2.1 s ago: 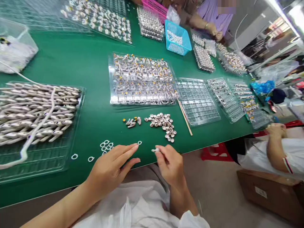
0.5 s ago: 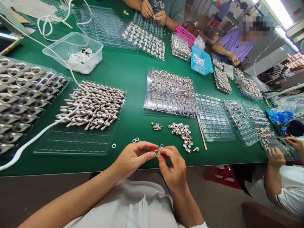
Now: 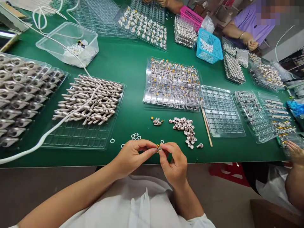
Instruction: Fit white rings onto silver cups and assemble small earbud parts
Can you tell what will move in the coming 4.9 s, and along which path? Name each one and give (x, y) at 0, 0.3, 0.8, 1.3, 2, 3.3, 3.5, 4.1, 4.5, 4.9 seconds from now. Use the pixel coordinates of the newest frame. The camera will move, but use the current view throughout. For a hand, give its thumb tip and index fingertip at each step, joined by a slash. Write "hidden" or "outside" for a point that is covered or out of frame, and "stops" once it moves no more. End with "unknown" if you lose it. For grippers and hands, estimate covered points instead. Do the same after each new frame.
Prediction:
silver earbud stem with yellow tab: (159, 148) (159, 150) (162, 153) (160, 152) (159, 155) (174, 160) (176, 160) (180, 154) (162, 159) (161, 152)
round silver cup: (171, 121) (171, 121) (171, 121) (171, 121) (171, 121) hidden hidden (177, 146) (160, 147) (152, 151)
left hand: (156, 150)/(159, 151) (155, 150)/(157, 150) (154, 158)/(162, 158) (152, 152)/(160, 150) (153, 154)/(155, 159) (170, 124)/(170, 122) (170, 125)/(169, 125) (176, 146)/(176, 146) (159, 150)/(161, 145) (151, 154)/(155, 152)
right hand: (163, 153)/(160, 148) (162, 155)/(160, 150) (159, 156)/(157, 152) (162, 155)/(162, 158) (161, 158)/(162, 161) (174, 161)/(175, 164) (177, 161)/(177, 164) (181, 155)/(181, 157) (164, 162)/(162, 163) (163, 156)/(162, 158)

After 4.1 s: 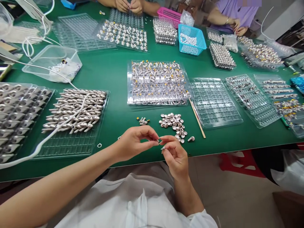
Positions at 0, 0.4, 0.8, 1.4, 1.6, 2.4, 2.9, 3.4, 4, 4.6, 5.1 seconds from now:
silver earbud stem with yellow tab: (163, 149) (142, 156) (144, 150) (144, 150) (144, 150) (144, 149) (143, 151) (143, 150) (142, 148) (141, 151) (142, 147)
round silver cup: (159, 141) (139, 145) (131, 149) (131, 148) (131, 148) (133, 148) (133, 151) (133, 150) (134, 148) (133, 151) (135, 147)
left hand: (157, 141)/(157, 141) (141, 147)/(144, 142) (134, 152)/(139, 150) (134, 151)/(139, 148) (134, 151)/(139, 147) (137, 150)/(141, 147) (137, 153)/(142, 150) (136, 151)/(141, 148) (140, 150)/(141, 150) (137, 153)/(138, 152) (139, 147)/(141, 148)
right hand: (164, 149)/(165, 152) (147, 158)/(142, 159) (146, 153)/(144, 155) (141, 150)/(143, 150) (141, 150)/(142, 153) (142, 149)/(144, 153) (142, 151)/(146, 154) (140, 151)/(143, 152) (144, 148)/(145, 146) (142, 153)/(142, 152) (143, 149)/(143, 148)

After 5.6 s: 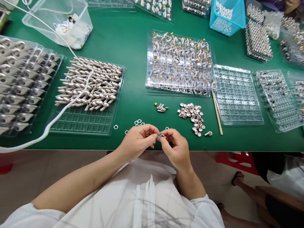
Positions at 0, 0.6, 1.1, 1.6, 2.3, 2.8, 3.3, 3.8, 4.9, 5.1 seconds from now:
silver earbud stem with yellow tab: (161, 136) (162, 138) (160, 138) (159, 140) (157, 138) (161, 137) (159, 137) (157, 140) (163, 131) (163, 131)
round silver cup: (159, 136) (159, 136) (157, 138) (156, 139) (155, 138) (157, 138) (156, 138) (154, 141) (158, 136) (158, 135)
left hand: (159, 137)/(159, 136) (159, 139)/(159, 138) (159, 144)/(161, 137) (159, 144)/(160, 138) (159, 141)/(160, 137) (159, 139)/(158, 138) (157, 140)/(156, 139) (153, 144)/(154, 142) (159, 140)/(159, 133) (158, 139)/(158, 133)
right hand: (162, 138)/(161, 137) (161, 141)/(161, 140) (163, 141)/(161, 140) (162, 143)/(157, 141) (161, 143)/(159, 136) (163, 142)/(161, 137) (162, 141)/(160, 137) (159, 144)/(157, 140) (162, 143)/(161, 137) (162, 143)/(161, 136)

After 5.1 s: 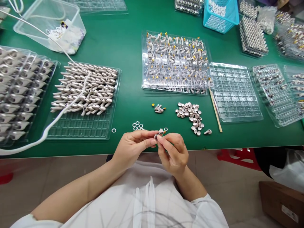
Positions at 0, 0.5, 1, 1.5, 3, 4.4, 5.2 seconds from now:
silver earbud stem with yellow tab: (161, 132) (159, 131) (159, 130) (161, 136) (160, 144) (157, 138) (160, 139)
round silver cup: (156, 136) (154, 136) (155, 133) (157, 138) (157, 149) (151, 140) (155, 140)
left hand: (157, 140)/(156, 134) (155, 139)/(154, 134) (155, 136)/(156, 132) (156, 139)/(159, 135) (156, 145)/(161, 139) (158, 139)/(163, 139) (158, 140)/(164, 135)
right hand: (161, 144)/(159, 137) (158, 143)/(156, 135) (159, 143)/(157, 135) (164, 141)/(161, 134) (164, 145)/(163, 142) (163, 144)/(161, 143) (165, 145)/(161, 144)

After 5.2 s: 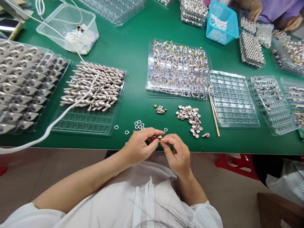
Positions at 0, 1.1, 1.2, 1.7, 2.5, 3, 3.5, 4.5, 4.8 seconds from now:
round silver cup: (155, 138) (156, 140) (156, 141) (153, 138) (155, 138) (154, 139) (154, 147) hidden hidden
left hand: (158, 139)/(164, 135) (157, 142)/(164, 141) (156, 143)/(163, 143) (157, 142)/(161, 142) (155, 142)/(164, 140) (158, 139)/(158, 136) (159, 142)/(157, 141) (161, 142)/(160, 139) (163, 140)/(164, 138)
right hand: (164, 144)/(161, 142) (165, 142)/(162, 144) (164, 143)/(163, 145) (162, 141)/(160, 142) (162, 140)/(162, 141) (162, 142)/(158, 136) (161, 144)/(158, 143) (163, 140)/(161, 144) (165, 141)/(162, 141)

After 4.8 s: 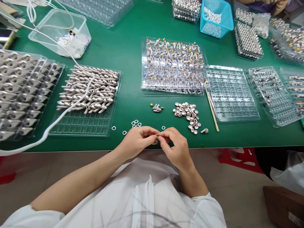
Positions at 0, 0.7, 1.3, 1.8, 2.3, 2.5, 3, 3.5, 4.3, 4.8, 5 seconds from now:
silver earbud stem with yellow tab: (157, 136) (159, 133) (159, 135) (157, 136) (157, 136) (157, 136) (156, 137) (155, 139) (154, 141) stops
round silver cup: hidden (160, 136) (161, 136) (158, 138) (158, 137) (158, 137) (158, 138) (157, 140) (157, 143) stops
left hand: (160, 137)/(161, 136) (161, 134)/(162, 132) (159, 137)/(162, 136) (158, 137)/(161, 137) (154, 139)/(163, 137) (155, 138)/(161, 134) (156, 140)/(157, 139) (157, 141)/(156, 143) (158, 143)/(155, 146) stops
right hand: (162, 138)/(159, 139) (163, 141)/(161, 139) (162, 138)/(162, 135) (160, 140)/(159, 136) (160, 139)/(159, 135) (160, 139)/(158, 135) (161, 139)/(158, 136) (161, 141)/(157, 136) (160, 146)/(155, 139) (159, 147)/(154, 140) (159, 147)/(154, 142)

